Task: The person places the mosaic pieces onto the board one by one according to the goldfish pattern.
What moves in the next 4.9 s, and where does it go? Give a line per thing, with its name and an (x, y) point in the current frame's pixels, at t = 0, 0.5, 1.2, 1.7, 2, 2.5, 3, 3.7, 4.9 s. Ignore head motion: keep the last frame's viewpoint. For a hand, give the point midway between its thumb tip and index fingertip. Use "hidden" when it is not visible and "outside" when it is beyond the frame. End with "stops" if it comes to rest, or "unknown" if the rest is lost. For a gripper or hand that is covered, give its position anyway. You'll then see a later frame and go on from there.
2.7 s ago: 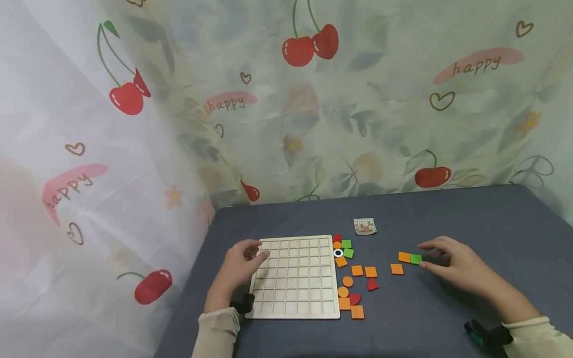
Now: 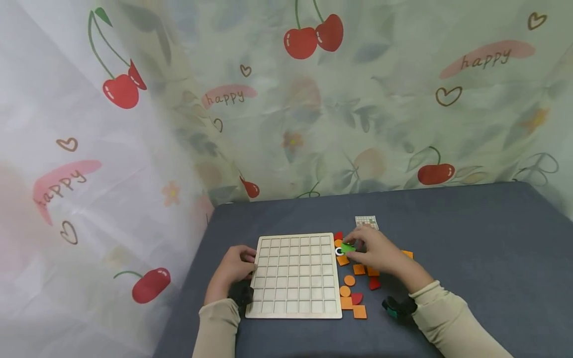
green square tile: (347, 249) (325, 255) stops
green square tile: (350, 252) (350, 252) (350, 252) (350, 252) (350, 252) (350, 252) (349, 251) (350, 251) (314, 258)
right hand: (343, 247) (321, 253) (321, 254) (323, 253) (338, 240) (349, 243) (346, 248) (346, 249) (311, 255)

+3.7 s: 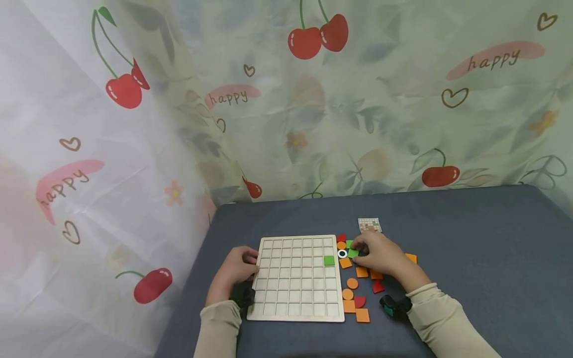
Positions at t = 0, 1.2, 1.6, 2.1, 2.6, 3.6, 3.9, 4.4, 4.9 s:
green square tile: (353, 254) (316, 260) stops
green square tile: (349, 244) (349, 244) (349, 244) (349, 244) (349, 244) (351, 246) (346, 243) (319, 250) (317, 251)
right hand: (349, 251) (313, 257) (315, 257) (318, 253) (347, 241) (347, 244) (342, 242) (316, 247) (314, 248)

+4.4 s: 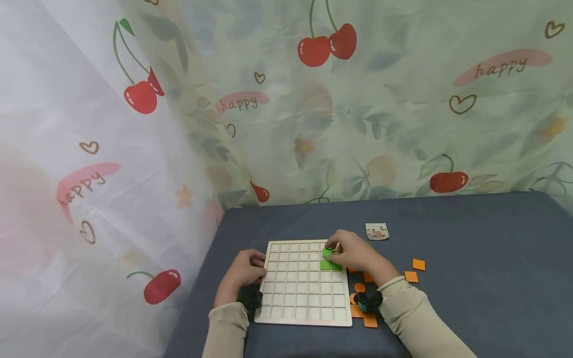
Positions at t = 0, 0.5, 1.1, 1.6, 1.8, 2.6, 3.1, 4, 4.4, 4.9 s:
orange square tile: (419, 265) (419, 265) (419, 265) (419, 264) (419, 264) (418, 264) (418, 263) (419, 262) (410, 259) (368, 255)
right hand: (324, 251) (322, 252) (324, 248) (345, 243) (358, 247) (410, 254) (413, 262) (413, 262) (404, 260) (364, 256)

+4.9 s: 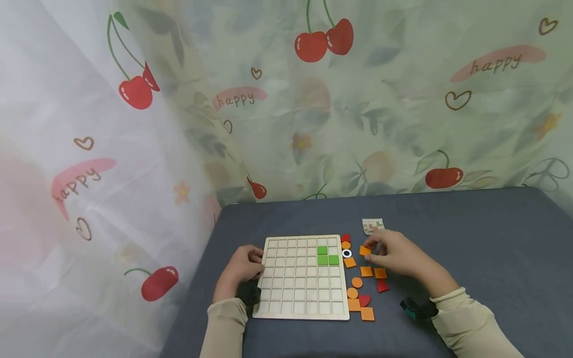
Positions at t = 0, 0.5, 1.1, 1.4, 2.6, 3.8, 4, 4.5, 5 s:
orange square tile: (365, 251) (317, 263) (311, 269) stops
orange square tile: (407, 271) (407, 271) (407, 271) (407, 271) hidden (406, 270) (407, 271) (406, 272) (381, 266)
right hand: (361, 252) (316, 262) (310, 267) (310, 267) (350, 252) (399, 269) (399, 270) (400, 270) (374, 266)

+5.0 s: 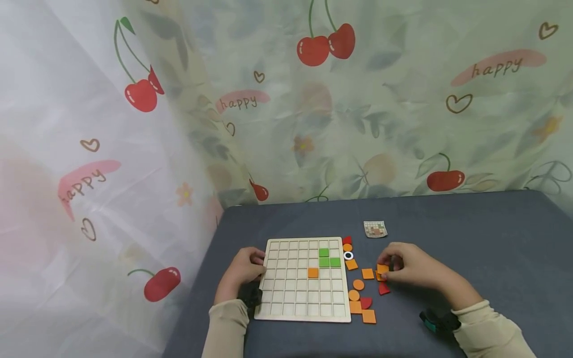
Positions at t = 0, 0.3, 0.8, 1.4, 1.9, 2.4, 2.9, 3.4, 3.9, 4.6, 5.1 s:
orange square tile: (382, 268) (356, 269) (314, 278) (313, 283) stops
right hand: (375, 268) (350, 267) (312, 277) (310, 280) (311, 281) (311, 281) (317, 276) (363, 270) (376, 271) stops

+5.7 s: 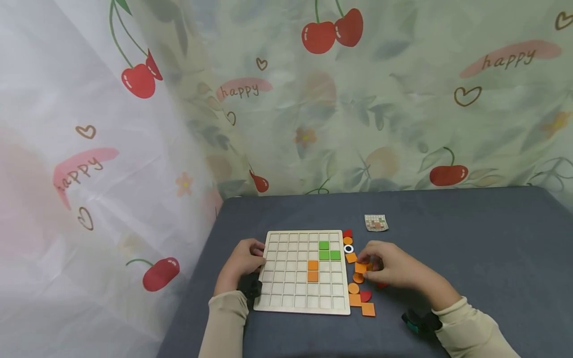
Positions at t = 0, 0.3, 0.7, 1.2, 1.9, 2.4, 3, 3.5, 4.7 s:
orange square tile: (360, 267) (333, 278) (313, 288) stops
right hand: (357, 266) (331, 276) (312, 285) (312, 286) (313, 282) (339, 264) (372, 276) (377, 279) (376, 282)

